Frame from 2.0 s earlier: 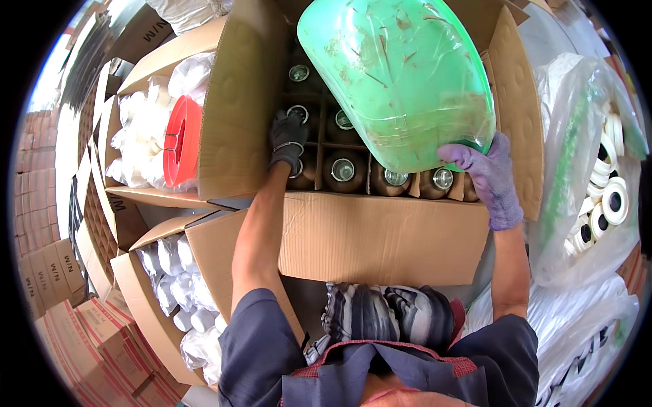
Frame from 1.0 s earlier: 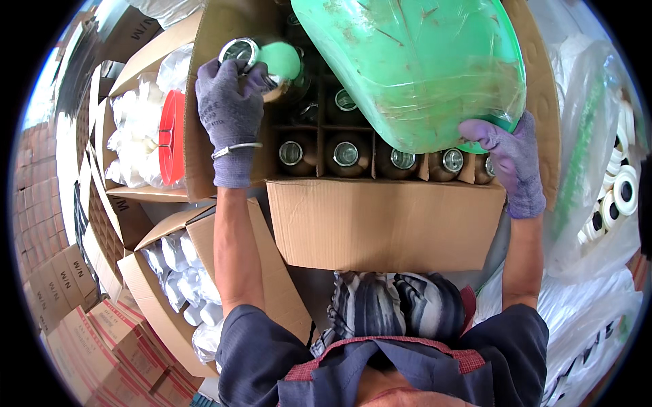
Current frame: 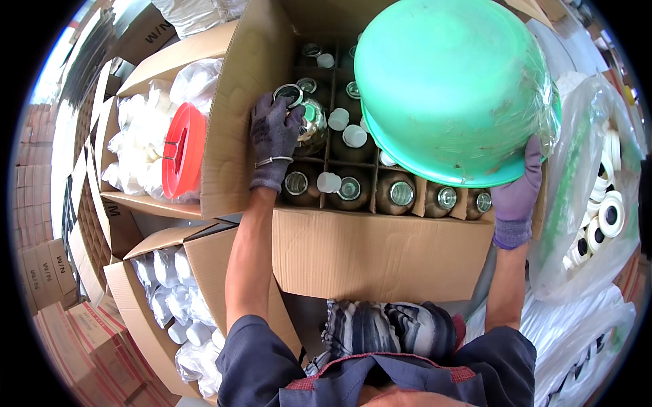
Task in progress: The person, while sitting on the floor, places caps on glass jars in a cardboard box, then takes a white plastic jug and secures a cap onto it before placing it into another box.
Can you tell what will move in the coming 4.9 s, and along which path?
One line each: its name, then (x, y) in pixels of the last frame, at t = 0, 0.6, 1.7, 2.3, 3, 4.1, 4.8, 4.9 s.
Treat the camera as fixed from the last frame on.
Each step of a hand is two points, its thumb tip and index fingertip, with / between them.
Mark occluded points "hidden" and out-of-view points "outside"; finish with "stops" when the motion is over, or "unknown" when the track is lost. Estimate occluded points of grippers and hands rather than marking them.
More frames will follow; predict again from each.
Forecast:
green plastic basin: (456, 90) (544, 20) hidden hidden hidden hidden hidden hidden
silvered glass jar: (306, 120) (317, 115) (302, 134) stops
white plastic cap: (328, 182) (328, 182) (328, 182) (328, 182) (328, 182) (349, 189) stops
white plastic cap: hidden hidden hidden (427, 184) (398, 193) stops
left hand: (300, 112)/(292, 103) (319, 124)/(313, 112) (333, 132)/(348, 109) (313, 192)/(289, 182) (303, 194)/(299, 167) (353, 191)/(348, 171) (360, 172)/(355, 150) (368, 166)/(364, 143)

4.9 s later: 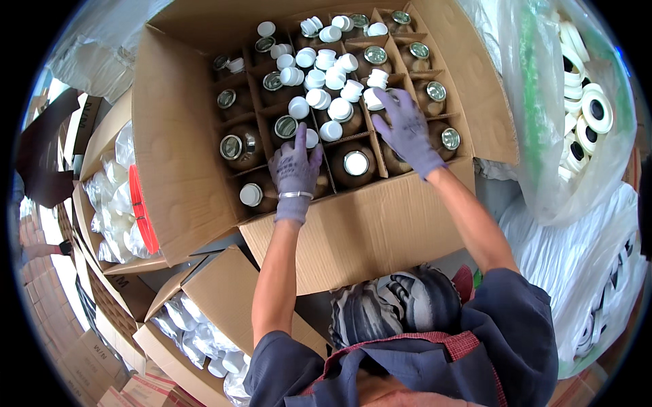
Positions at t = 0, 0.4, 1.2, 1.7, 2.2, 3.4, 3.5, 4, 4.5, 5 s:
white plastic cap: (374, 99) (432, 90) stops
white plastic cap: (310, 138) (289, 130) stops
white plastic cap: hidden (375, 82) (381, 86) (379, 101) (390, 98) stops
left hand: (315, 149)/(302, 128) (297, 135)/(279, 121) (305, 123)/(298, 98) (226, 91)/(212, 76) (243, 93)/(226, 87) (285, 79)/(272, 61) (273, 83)/(262, 65) (272, 73)/(265, 71) stops
right hand: (375, 122)/(379, 97) (434, 100)/(435, 82) (376, 94)/(383, 71) (372, 109)/(375, 85) (390, 53)/(396, 38) (367, 55)/(364, 36) (365, 57)/(367, 38) (363, 57)/(373, 40) (340, 54)/(333, 39) (393, 15)/(400, 7)

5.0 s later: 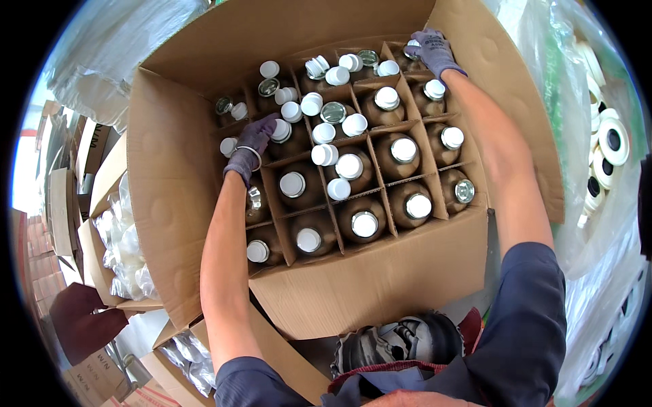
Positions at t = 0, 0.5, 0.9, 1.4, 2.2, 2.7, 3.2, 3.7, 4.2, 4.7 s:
bunch of white plastic caps: hidden hidden hidden (328, 161) (339, 234) (319, 194) (325, 155) (296, 207) (306, 182) (299, 115)
left hand: (274, 120)/(277, 114) (275, 120)/(271, 111) (303, 114)/(297, 98) (323, 175)/(321, 149) (339, 244)/(325, 224) (335, 205)/(332, 185) (346, 189)/(332, 174) (272, 207)/(290, 197) (317, 196)/(290, 170) (277, 137)/(254, 101)
right hand: (406, 49)/(413, 39) (395, 57)/(397, 36) (393, 70)/(389, 54) (456, 191)/(456, 175) (451, 186)/(460, 167) (379, 151)/(391, 130) (350, 159)/(361, 146) (332, 170)/(345, 146) (318, 186)/(301, 174) (331, 102)/(292, 103)

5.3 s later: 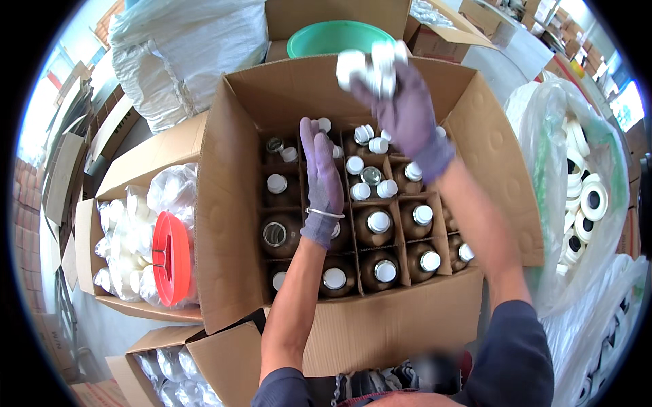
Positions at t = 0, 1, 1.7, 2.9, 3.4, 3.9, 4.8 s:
small stack of white plastic caps: hidden (337, 154) (341, 171) (360, 167) (340, 211) (358, 209) (353, 152)
left hand: (315, 136)/(304, 121) (342, 164)/(337, 145) (344, 175)/(331, 161) (355, 168)/(360, 158) (342, 217)/(333, 196) (362, 222)/(335, 197) (347, 283)/(340, 258)
right hand: (401, 62)/(372, 59) (372, 145)/(374, 121) (359, 145)/(357, 128) (392, 140)/(398, 126) (386, 187)/(390, 173) (354, 206)/(351, 191) (349, 160)/(351, 133)

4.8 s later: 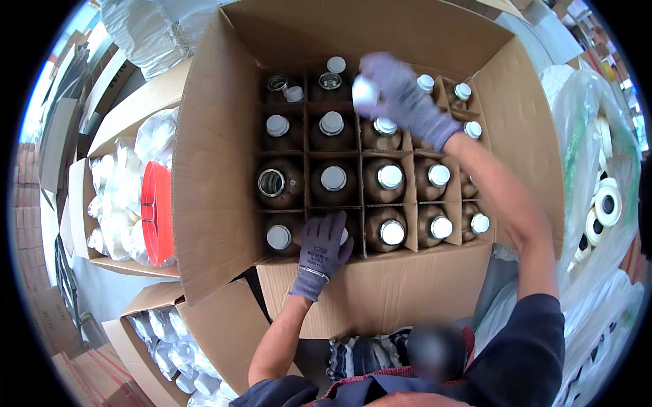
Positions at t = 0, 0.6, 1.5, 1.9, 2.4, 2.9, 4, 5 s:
red plastic tray with metal hook: (157, 213) (157, 213) (157, 213) (157, 213) (157, 213) (157, 206) (445, 201) (445, 201)
white plastic cup lid: hidden hidden hidden hidden hidden hidden (232, 374) (274, 399)
left hand: (347, 240)/(342, 213) (351, 240)/(344, 214) (355, 240)/(348, 215) (356, 239)/(349, 214) (358, 237)/(348, 213) (358, 227)/(350, 206) (246, 347)/(229, 342) (254, 388)/(245, 382)
right hand: (361, 101)/(366, 71) (335, 67)/(330, 59) (281, 90)/(289, 64) (272, 89)/(267, 74) (269, 94)/(267, 75) (184, 215)/(174, 209) (403, 286)/(400, 272) (427, 344)/(420, 329)

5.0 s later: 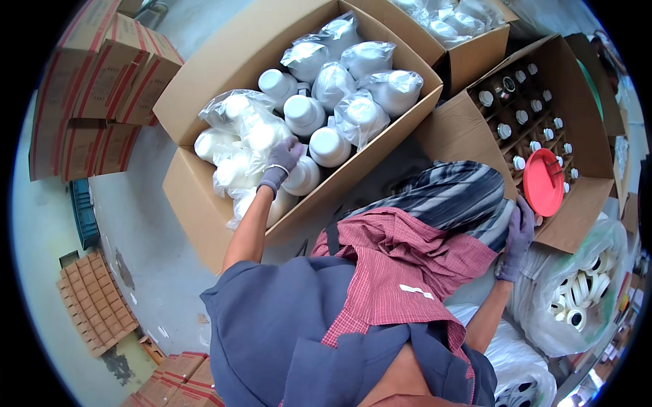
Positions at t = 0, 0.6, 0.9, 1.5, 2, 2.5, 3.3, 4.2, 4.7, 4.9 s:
silvered glass jar: (503, 132) (503, 132) (503, 132) (503, 132) (503, 132) (503, 132) (503, 132) (533, 155) (445, 156) hidden
white plastic cup lid: (300, 175) (326, 164) (465, 219) (459, 280) hidden hidden (556, 192) (551, 171) stops
white plastic jug: (305, 180) (302, 177) (300, 175) (497, 173) (482, 242) (522, 224) (509, 240) (513, 235) (464, 237) (440, 234)
left hand: (302, 148)/(295, 139) (302, 140)/(321, 132) (298, 188)/(298, 158) (360, 187)/(362, 136) (497, 172)/(505, 169) (515, 170)/(502, 166) (484, 244)/(482, 227) (528, 103)/(540, 128) (452, 161)/(458, 140) (393, 184)/(403, 169)
right hand: (518, 209)/(520, 198) (416, 214)/(437, 176) (444, 235)/(454, 226) (545, 227)/(560, 193) (511, 249)/(510, 233) (520, 269)/(532, 225) (544, 193)/(553, 190) (543, 196)/(568, 191) (438, 298)/(461, 277) (461, 292)/(483, 252)

